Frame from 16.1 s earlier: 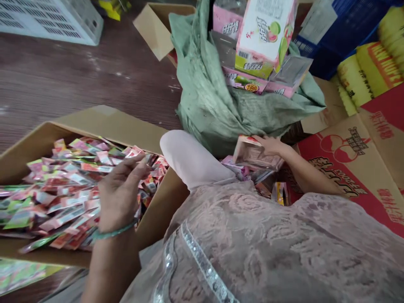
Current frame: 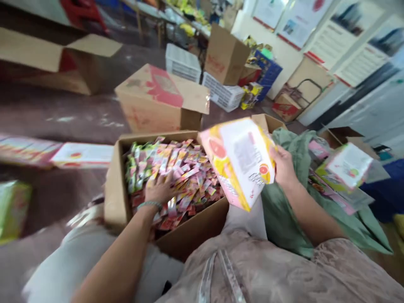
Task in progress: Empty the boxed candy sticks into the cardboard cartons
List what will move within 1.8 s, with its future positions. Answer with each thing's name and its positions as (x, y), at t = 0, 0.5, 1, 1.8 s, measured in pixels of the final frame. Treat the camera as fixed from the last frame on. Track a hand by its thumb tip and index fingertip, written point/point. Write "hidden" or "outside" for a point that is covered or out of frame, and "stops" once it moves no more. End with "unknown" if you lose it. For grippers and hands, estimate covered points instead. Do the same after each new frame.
pink and yellow grapefruit candy box: (240, 162) (297, 170) hidden hidden
left hand: (185, 189)/(172, 171) (183, 183)/(170, 168) (180, 186)/(171, 171) (165, 174)/(152, 162)
right hand: (270, 147)/(266, 156) (303, 192)/(301, 195) unknown

